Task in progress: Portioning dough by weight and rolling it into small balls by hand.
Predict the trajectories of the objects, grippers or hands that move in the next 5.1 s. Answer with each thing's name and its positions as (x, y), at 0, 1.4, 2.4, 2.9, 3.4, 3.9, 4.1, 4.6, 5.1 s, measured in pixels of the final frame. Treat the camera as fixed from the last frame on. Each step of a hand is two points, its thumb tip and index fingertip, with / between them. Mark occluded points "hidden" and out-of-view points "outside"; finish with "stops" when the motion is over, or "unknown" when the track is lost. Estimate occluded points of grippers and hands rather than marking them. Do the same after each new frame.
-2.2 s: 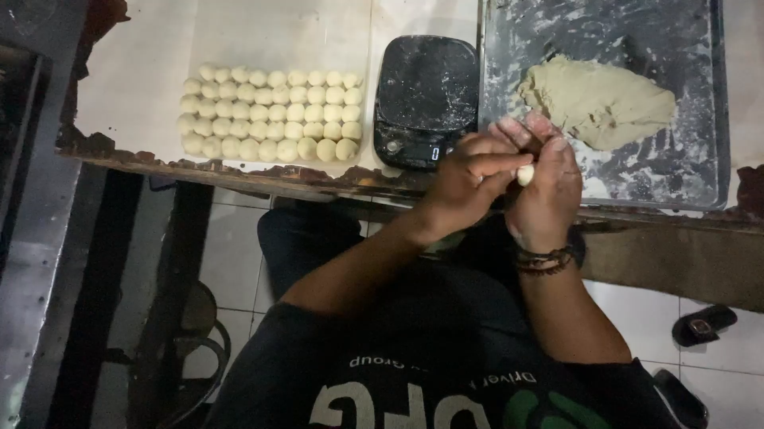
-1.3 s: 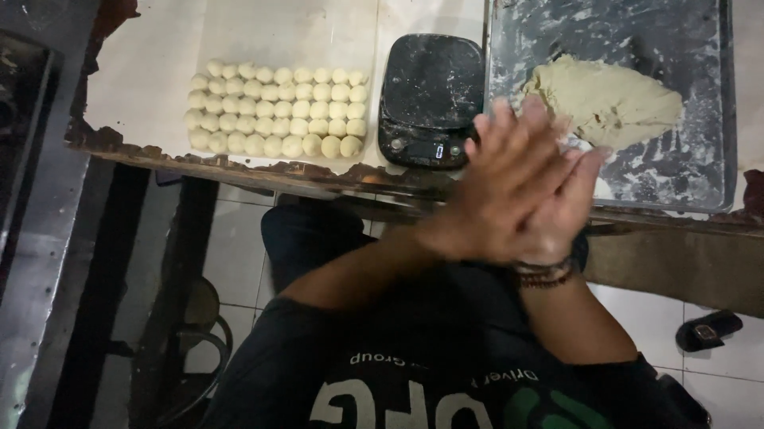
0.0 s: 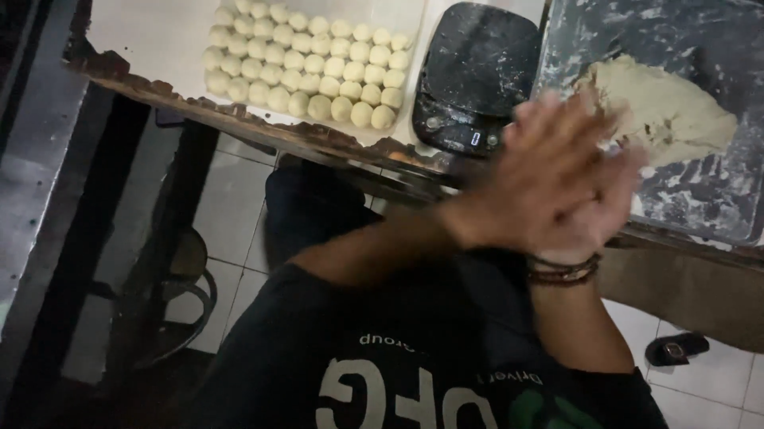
small dough ball: hidden hidden (447, 91) hidden hidden hidden outside stops
left hand: (604, 234)/(642, 151) (577, 216)/(601, 134) (447, 107)/(443, 74) unknown
right hand: (530, 174)/(522, 171) (504, 155)/(495, 150) (520, 141)/(497, 117) (541, 140)/(530, 128) (564, 138)/(554, 129) (684, 167)/(685, 161) (700, 151)/(714, 143) (676, 133)/(669, 141) (726, 134)/(721, 105)

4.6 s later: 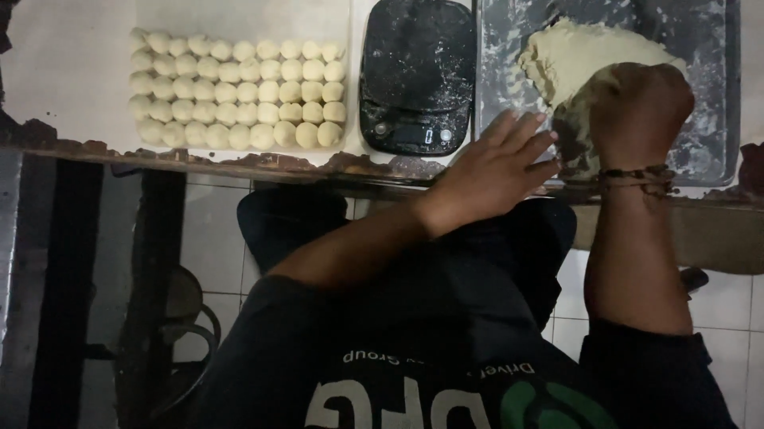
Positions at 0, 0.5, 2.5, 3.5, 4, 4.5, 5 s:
small piece of dough: hidden hidden hidden (575, 160) (597, 152) (617, 139) (580, 136)
left hand: (534, 185)/(556, 165) (536, 187)/(558, 166) (539, 189)/(551, 146) (528, 168)/(534, 144) (528, 167)/(534, 144) (528, 168)/(533, 144) (521, 175)/(530, 156)
right hand: (622, 92)/(617, 102) (666, 89)/(656, 60) (720, 43)/(687, 42) (613, 172)/(593, 157) (616, 150)/(619, 145) (630, 149)/(630, 130) (591, 136)/(601, 130)

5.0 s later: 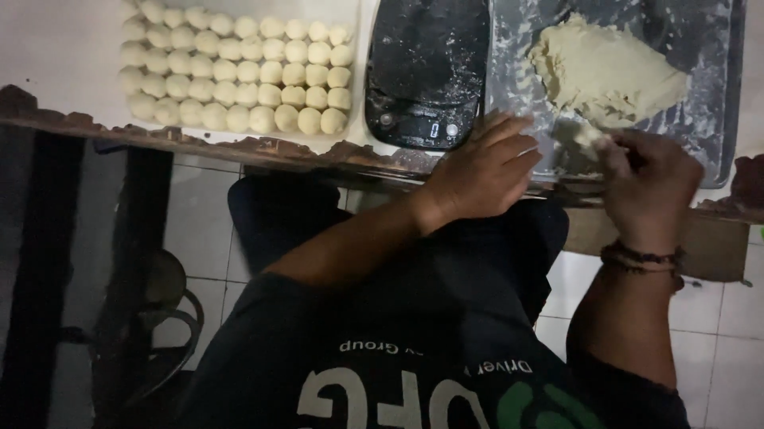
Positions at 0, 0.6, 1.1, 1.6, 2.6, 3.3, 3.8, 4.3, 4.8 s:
small piece of dough: (589, 138) (430, 58) (430, 58) (430, 58) (436, 70) stops
left hand: (529, 174)/(540, 156) (523, 189)/(519, 165) (515, 191)/(523, 184) (400, 119)/(412, 96) (433, 68)/(433, 67) (434, 70)/(433, 64) (433, 63)/(443, 22) (409, 111)/(422, 76) (411, 105)/(417, 72)
right hand: (600, 139)/(609, 133) (475, 49)/(457, 32) (546, 130)/(541, 122) (538, 124)/(537, 111) (442, 72)/(437, 65) (594, 77)/(570, 71) (624, 82)/(617, 71) (540, 125)/(522, 103) (493, 95)/(479, 91)

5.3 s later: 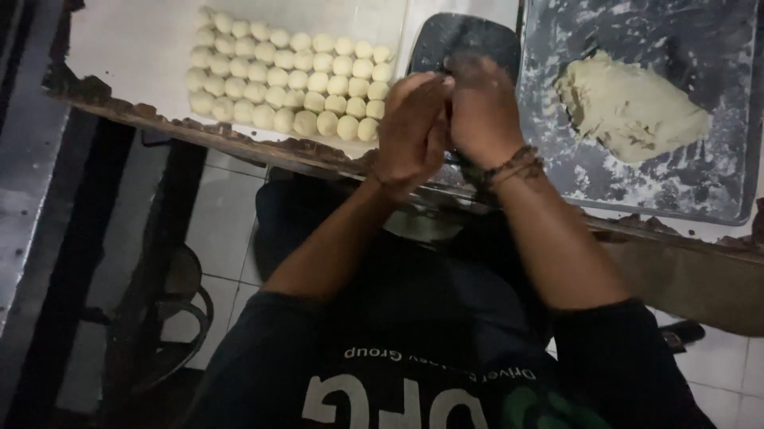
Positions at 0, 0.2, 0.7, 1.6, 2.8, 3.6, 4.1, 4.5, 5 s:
left hand: (441, 114)/(454, 85) (445, 117)/(455, 84) (457, 112)/(477, 84) (545, 243)/(585, 124) (569, 273)/(615, 161) (560, 291)/(600, 184) (544, 233)/(557, 127) (558, 215)/(563, 106) (564, 275)/(602, 163)
right hand: (452, 87)/(443, 78) (472, 103)/(464, 94) (469, 158)/(471, 140) (521, 208)/(498, 151) (510, 222)/(486, 166) (507, 191)/(488, 164) (503, 195)/(481, 174) (504, 195)/(481, 178) (506, 195)/(480, 181)

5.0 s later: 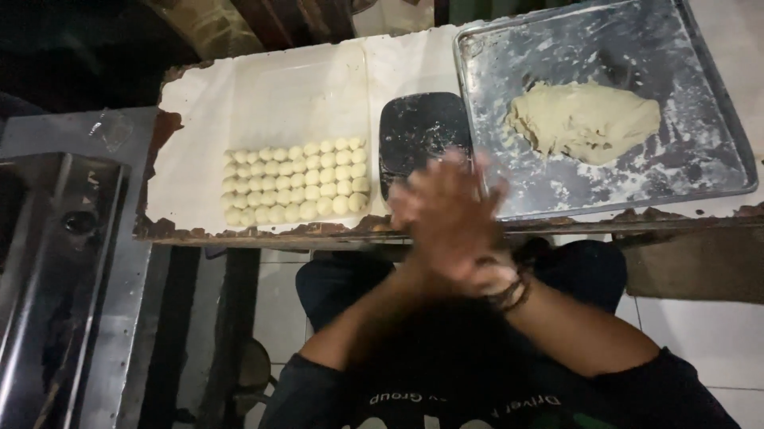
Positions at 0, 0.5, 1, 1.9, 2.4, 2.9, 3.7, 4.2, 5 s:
left hand: (517, 285)/(507, 186) (490, 251)/(471, 159) (513, 287)/(510, 187) (508, 265)/(479, 169) (503, 219)/(473, 163) (506, 240)/(478, 154) (508, 253)/(494, 167) (413, 182)/(397, 134) (446, 199)/(441, 183)
right hand: (508, 222)/(482, 216) (511, 219)/(483, 216) (517, 214)/(487, 215) (496, 199)/(447, 209) (523, 260)/(496, 167) (524, 199)/(472, 185) (494, 153)/(433, 175) (425, 220)/(413, 211) (449, 197)/(456, 180)

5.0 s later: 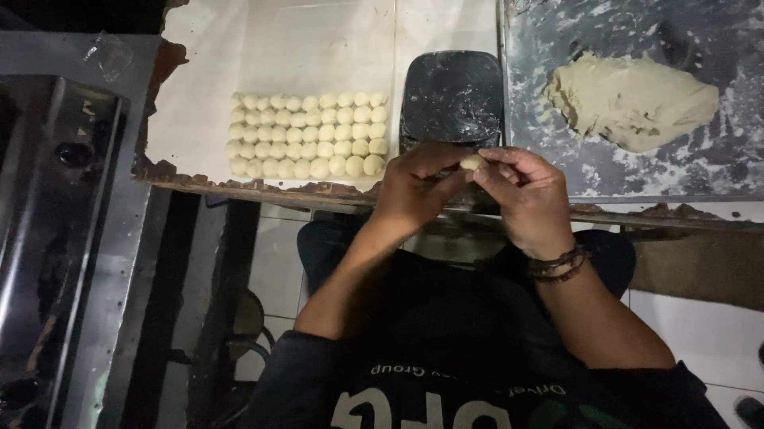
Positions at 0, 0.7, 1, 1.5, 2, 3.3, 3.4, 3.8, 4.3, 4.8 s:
small piece of dough: (473, 162) (485, 169) (482, 171) (474, 170) (476, 183) (475, 165) (474, 166) (480, 175) (486, 192) (484, 176)
left hand: (473, 170)/(470, 151) (480, 177)/(484, 162) (478, 193)/(477, 163) (467, 188)/(468, 153) (455, 180)/(462, 159) (462, 183)/(462, 156) (461, 179)/(462, 155) (458, 184)/(460, 162) (461, 188)/(469, 175) (459, 170)/(467, 167)
right hand: (474, 169)/(483, 151) (499, 175)/(507, 153) (498, 177)/(506, 152) (476, 178)/(486, 160) (487, 194)/(496, 178) (488, 181)/(502, 161) (489, 180)/(501, 161) (494, 182)/(504, 165) (496, 200)/(508, 174) (490, 185)/(505, 169)

